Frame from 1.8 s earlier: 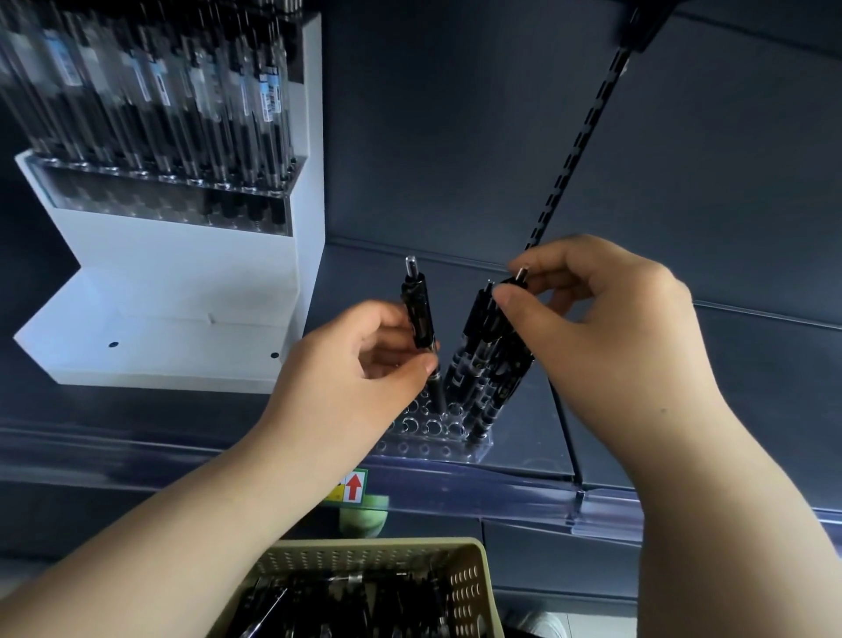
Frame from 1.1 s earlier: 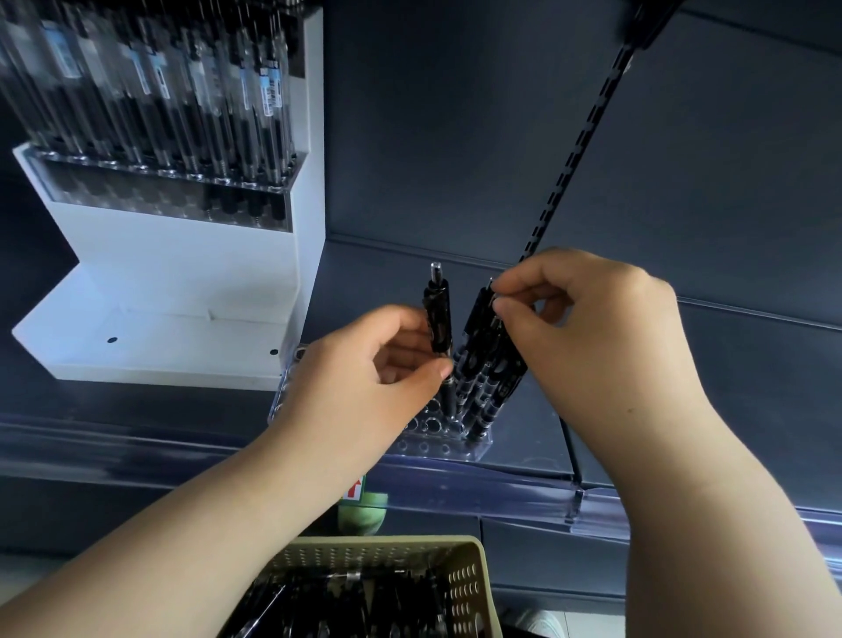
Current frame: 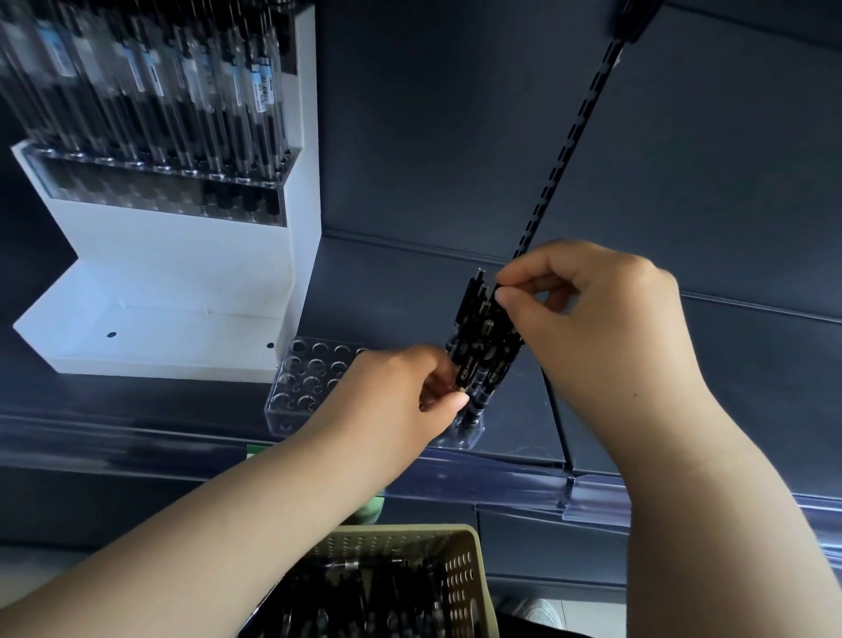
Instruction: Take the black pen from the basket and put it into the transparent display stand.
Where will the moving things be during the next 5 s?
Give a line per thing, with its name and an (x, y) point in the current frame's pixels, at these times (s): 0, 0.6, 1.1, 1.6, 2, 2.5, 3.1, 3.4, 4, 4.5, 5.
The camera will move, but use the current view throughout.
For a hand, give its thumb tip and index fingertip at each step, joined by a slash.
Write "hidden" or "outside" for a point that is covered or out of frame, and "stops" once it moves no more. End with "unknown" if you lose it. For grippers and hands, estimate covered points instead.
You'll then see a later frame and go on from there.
black click pen: hidden hidden hidden hidden hidden (253, 592) (259, 615) (263, 607) (279, 625) outside (268, 608)
black click pen: hidden hidden hidden hidden hidden hidden (357, 607) (436, 625) (408, 608) stops
left hand: (473, 394)/(459, 395) (367, 479)/(378, 443) outside/(254, 630) (248, 606)/(242, 596) (238, 594)/(246, 574) (199, 633)/(228, 592) (239, 628)/(258, 591) (250, 626)/(258, 582) outside/(268, 619) outside (263, 620)/(257, 610)
right hand: (502, 287)/(491, 282) (453, 439)/(442, 430) outside (371, 611)/(350, 550) (362, 568)/(356, 542) (361, 593)/(363, 559) (355, 636)/(369, 615) outside (398, 626)/(406, 631) (403, 629)/outside outside/(409, 635)

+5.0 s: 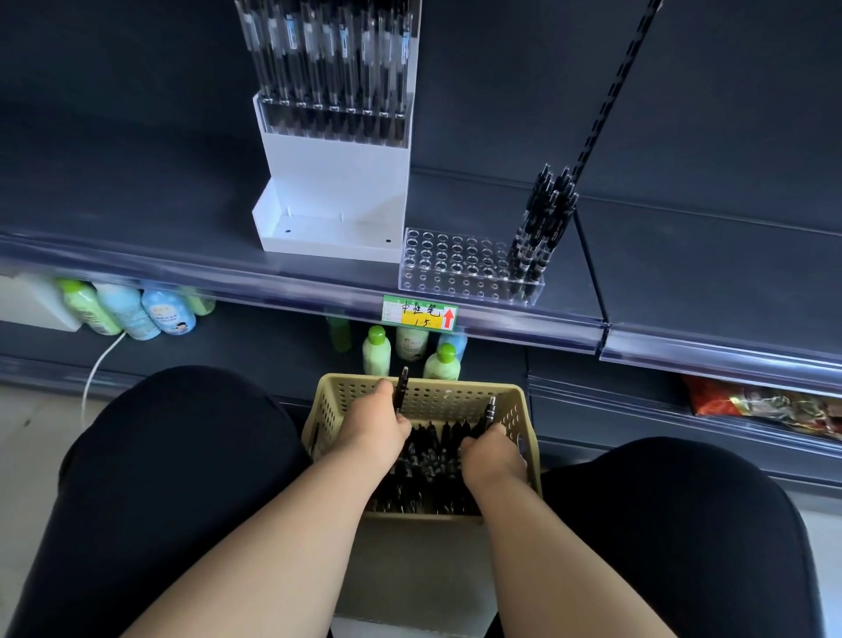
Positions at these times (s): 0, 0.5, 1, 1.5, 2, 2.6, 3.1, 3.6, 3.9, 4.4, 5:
black click pen: (399, 401) (445, 316) (498, 155) (491, 174) (475, 170) (512, 185) (517, 211) (515, 219) hidden hidden hidden
black click pen: (487, 424) (489, 321) (562, 129) (528, 170) (514, 194) hidden hidden hidden hidden hidden hidden
left hand: (396, 408)/(392, 401) (449, 317)/(443, 310) (504, 165)/(506, 143) (500, 182)/(498, 169) (482, 175)/(476, 161) (517, 192)/(516, 175) (517, 226)/(521, 211) (513, 227)/(509, 222) (495, 232)/(492, 210) (435, 358)/(440, 331) (373, 450)/(386, 442)
right hand: (475, 437)/(485, 440) (479, 319)/(494, 307) (573, 101)/(591, 87) (533, 140)/(535, 141) (521, 155)/(516, 149) (533, 146)/(524, 146) (544, 141)/(531, 143) (548, 135)/(536, 135) (535, 162)/(526, 163) (484, 361)/(473, 363) (443, 451)/(437, 454)

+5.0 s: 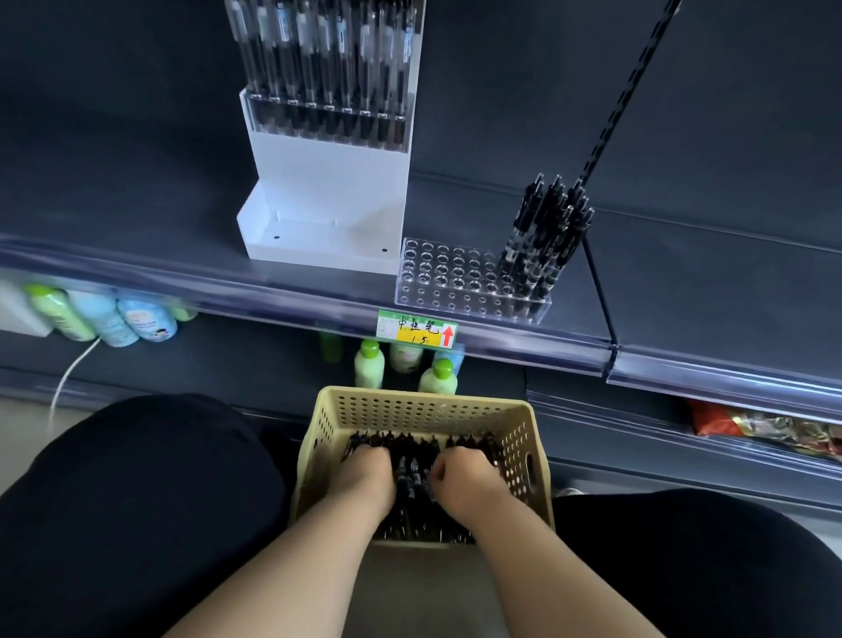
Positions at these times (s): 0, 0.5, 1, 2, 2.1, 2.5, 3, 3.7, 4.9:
black click pen: hidden hidden hidden (397, 423) (408, 410) (459, 333) (491, 191) (486, 204) (519, 225)
black click pen: hidden hidden hidden (430, 424) (439, 411) (507, 338) (549, 173) (535, 204) hidden
left hand: (363, 474)/(377, 463) (375, 465)/(370, 461) (395, 470)/(391, 470) (398, 421)/(394, 403) (410, 411)/(409, 391) (463, 317)/(467, 298) (500, 195)/(500, 169) (496, 214)/(496, 187) (528, 231)/(529, 200)
right hand: (438, 477)/(431, 479) (423, 482)/(429, 455) (413, 464)/(412, 471) (426, 444)/(434, 427) (432, 427)/(438, 413) (485, 342)/(508, 330) (552, 136)/(572, 110) (527, 186)/(536, 167) (529, 188)/(531, 170)

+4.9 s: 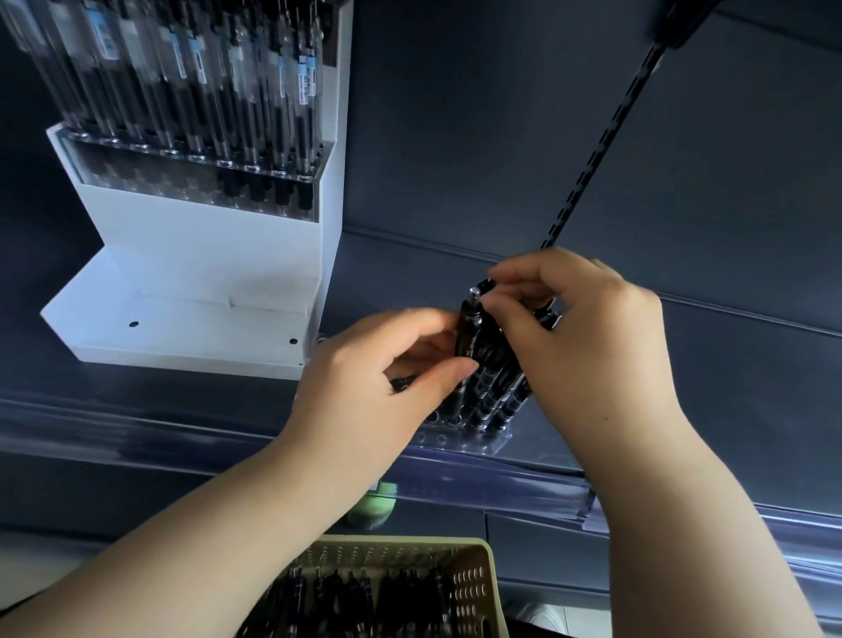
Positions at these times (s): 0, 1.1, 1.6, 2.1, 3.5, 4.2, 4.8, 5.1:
black click pen: hidden hidden hidden hidden (340, 565) (405, 291) (397, 291) (388, 287)
black click pen: hidden hidden hidden hidden (389, 601) (488, 254) (463, 290) (451, 298)
left hand: (477, 366)/(479, 321) (407, 453)/(407, 405) outside/(332, 627) (330, 628)/(316, 613) (369, 558)/(344, 543) (421, 295)/(412, 276) (410, 293)/(402, 281) (399, 287)/(392, 272)
right hand: (481, 296)/(482, 272) (471, 420)/(467, 394) outside outside/(360, 630) (395, 548)/(406, 523) (525, 196)/(533, 169) (475, 255)/(471, 227) (464, 256)/(469, 226)

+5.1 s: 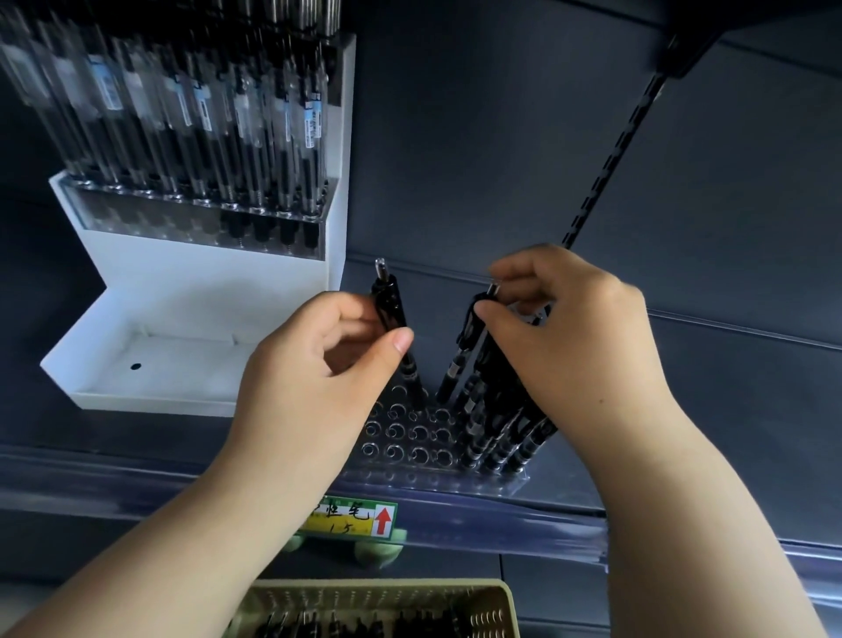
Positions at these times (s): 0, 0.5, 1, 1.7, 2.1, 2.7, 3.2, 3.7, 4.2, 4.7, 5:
black click pen: (400, 334) (413, 336) (459, 359) hidden hidden hidden hidden hidden hidden hidden hidden
black click pen: hidden hidden hidden hidden hidden hidden hidden outside outside (351, 633) (348, 577)
black click pen: hidden hidden hidden hidden hidden hidden hidden hidden outside (405, 621) (517, 571)
left hand: (412, 334)/(404, 318) (429, 341)/(421, 325) (473, 372)/(472, 358) (433, 410)/(427, 374) (389, 636)/(395, 580) outside outside outside outside outside/(348, 608) (363, 583)/(338, 514)
right hand: (476, 296)/(481, 266) (478, 297)/(470, 294) (486, 294)/(473, 288) (505, 333)/(494, 318) (440, 636)/(430, 600) outside outside outside outside outside (486, 566)/(507, 569)

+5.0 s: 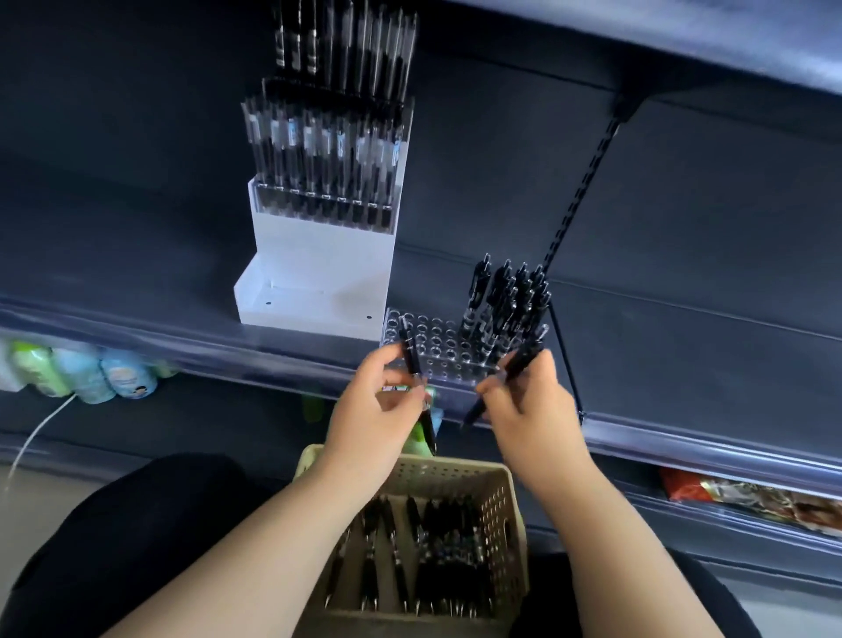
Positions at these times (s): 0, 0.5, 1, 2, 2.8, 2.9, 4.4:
black click pen: (417, 381) (436, 271) (442, 275) (469, 294) (478, 318) (478, 318) hidden
black click pen: (505, 376) (513, 248) (495, 274) hidden hidden hidden hidden
left hand: (425, 382)/(413, 346) (445, 277)/(445, 257) (452, 287)/(455, 268) (475, 305)/(481, 279) (467, 341)/(465, 333) (456, 351)/(457, 345) (366, 501)/(366, 518)
right hand: (489, 376)/(500, 375) (516, 234)/(534, 224) (488, 249)/(494, 257) (488, 260)/(485, 259) (509, 277)/(504, 280) (501, 308)/(499, 309) (429, 535)/(421, 524)

